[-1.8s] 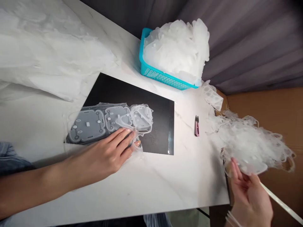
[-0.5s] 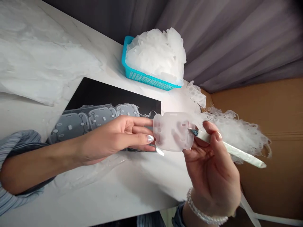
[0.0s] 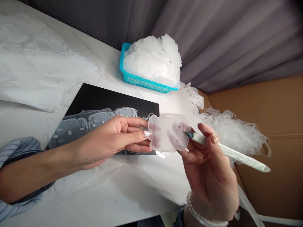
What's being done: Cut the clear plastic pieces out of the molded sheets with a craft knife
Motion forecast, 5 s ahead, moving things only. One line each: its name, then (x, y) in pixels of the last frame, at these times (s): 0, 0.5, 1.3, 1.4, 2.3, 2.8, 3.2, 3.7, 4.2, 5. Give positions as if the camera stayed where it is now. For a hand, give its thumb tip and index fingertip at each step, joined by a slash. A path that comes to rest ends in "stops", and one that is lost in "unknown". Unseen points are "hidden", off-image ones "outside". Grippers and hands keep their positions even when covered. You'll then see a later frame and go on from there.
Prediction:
white-handled craft knife: (227, 151) (230, 120) (192, 101) (170, 118) (189, 100) (152, 109) (148, 110) (144, 118) (129, 134) (199, 110)
clear molded plastic sheet: (97, 134) (97, 134) (99, 139) (101, 139) (118, 133) (115, 134) (114, 136) (115, 134) stops
clear rounded-square plastic piece: (168, 132) (181, 102) hidden hidden hidden hidden hidden hidden hidden hidden
clear rounded-square plastic piece: (125, 114) (125, 114) (125, 114) (125, 114) (137, 108) (132, 106) (132, 106) (132, 106) (135, 107) (169, 111)
clear rounded-square plastic piece: (108, 147) (108, 147) (108, 147) (108, 147) (131, 139) stops
left hand: (153, 133)/(163, 130) (139, 111)/(145, 113) (115, 109)/(119, 103) (116, 111)/(119, 108) (123, 123)/(131, 117) (123, 126)/(130, 118) (123, 126)/(130, 118) (123, 127)/(127, 117) (120, 128)/(127, 117) (121, 127)/(130, 118)
right hand: (212, 133)/(202, 127) (215, 101)/(207, 97) (178, 86)/(176, 93) (162, 108)/(169, 111) (174, 94)/(163, 93) (135, 108)/(132, 111) (132, 109)/(129, 111) (130, 114)/(127, 114) (130, 119)/(124, 109) (190, 105)/(186, 105)

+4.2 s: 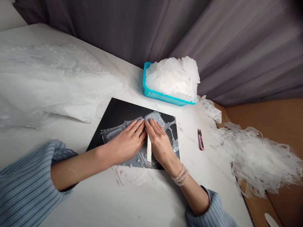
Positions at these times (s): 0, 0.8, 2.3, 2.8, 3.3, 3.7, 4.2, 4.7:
white-handled craft knife: (149, 146) (222, 128) (190, 138) (219, 160) (219, 158) (217, 158) (204, 155) (214, 152)
clear molded plastic sheet: (140, 146) (139, 147) (144, 152) stops
clear rounded-square plastic piece: (155, 120) (187, 125) hidden (159, 135) (160, 134) (160, 134) (161, 125) (163, 126)
right hand: (150, 132)/(145, 121) (211, 121)/(206, 121) (175, 125)/(184, 131) (174, 134)/(194, 144) (177, 132)/(197, 145) (179, 131)/(198, 145) (171, 129)/(186, 144) (174, 128)/(190, 140)

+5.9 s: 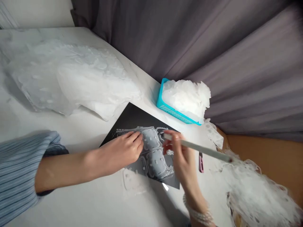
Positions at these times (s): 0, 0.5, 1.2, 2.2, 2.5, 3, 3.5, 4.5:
white-handled craft knife: (196, 148) (169, 148) (160, 161) (133, 173) (132, 171) (219, 158) (225, 169) hidden
clear molded plastic sheet: (146, 154) (144, 153) (144, 151) (146, 150) (146, 149) (147, 154) (156, 159) (156, 159)
clear rounded-square plastic piece: (150, 139) (150, 139) (150, 139) (150, 139) (149, 135) (180, 145) (150, 151) (151, 141)
left hand: (134, 151)/(144, 147) (134, 152)/(141, 144) (133, 152)/(141, 144) (131, 157)/(140, 145) (130, 158)/(138, 146) (135, 160)/(144, 147) (163, 145)/(164, 148) (164, 135)/(163, 134)
right hand: (159, 135)/(154, 135) (151, 140)/(145, 142) (146, 145)/(142, 145) (141, 150)/(138, 137) (140, 148)/(136, 136) (206, 147)/(201, 146) (192, 140)/(184, 148) unknown

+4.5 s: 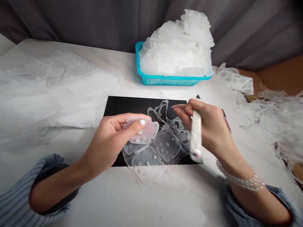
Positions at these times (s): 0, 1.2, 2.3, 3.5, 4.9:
white-handled craft knife: hidden (204, 161) (238, 146) (175, 40) (209, 98)
clear molded plastic sheet: (152, 145) (152, 145) (152, 145) (152, 145) (160, 131)
clear rounded-square plastic piece: (142, 131) (143, 132) (158, 128) hidden hidden
clear rounded-square plastic piece: (167, 146) (167, 146) (167, 146) (167, 146) (170, 125)
left hand: (146, 119)/(148, 118) (139, 116)/(146, 107) (143, 118)/(152, 124) (143, 125)/(149, 122) (173, 78)/(178, 75)

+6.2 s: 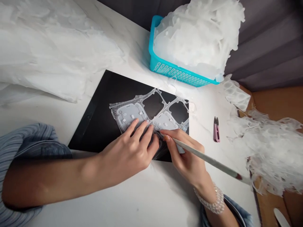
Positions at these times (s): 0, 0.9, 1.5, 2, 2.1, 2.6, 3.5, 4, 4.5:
white-handled craft knife: (203, 157) (170, 179) (271, 145) outside (294, 190) (220, 189) (248, 195) (261, 191) (243, 195)
clear rounded-square plastic piece: (165, 124) (165, 124) (216, 129) (160, 147) (158, 151) (161, 150) (168, 150) (173, 147) (185, 142)
left hand: (148, 144)/(156, 135) (149, 149)/(153, 134) (148, 149)/(156, 134) (185, 124)/(184, 141) (189, 142)/(182, 140) (183, 152)/(176, 139) (191, 148)/(183, 127) (188, 145)/(185, 129) (187, 138)/(183, 129)
right hand: (168, 137)/(159, 134) (161, 142)/(153, 130) (238, 128)/(235, 126) (245, 152)/(226, 151) (225, 138)/(218, 149) (182, 150)/(205, 161) (193, 156)/(223, 178) (200, 144)/(224, 162) (198, 153)/(223, 179)

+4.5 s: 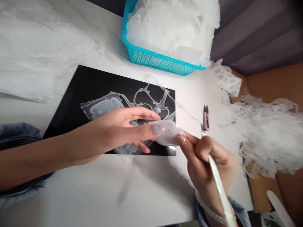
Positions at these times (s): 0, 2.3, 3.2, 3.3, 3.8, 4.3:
white-handled craft knife: (218, 182) hidden (184, 162) (178, 145) (191, 99) (231, 126)
clear molded plastic sheet: (127, 115) hidden (134, 122) (137, 119) (133, 114) (117, 121)

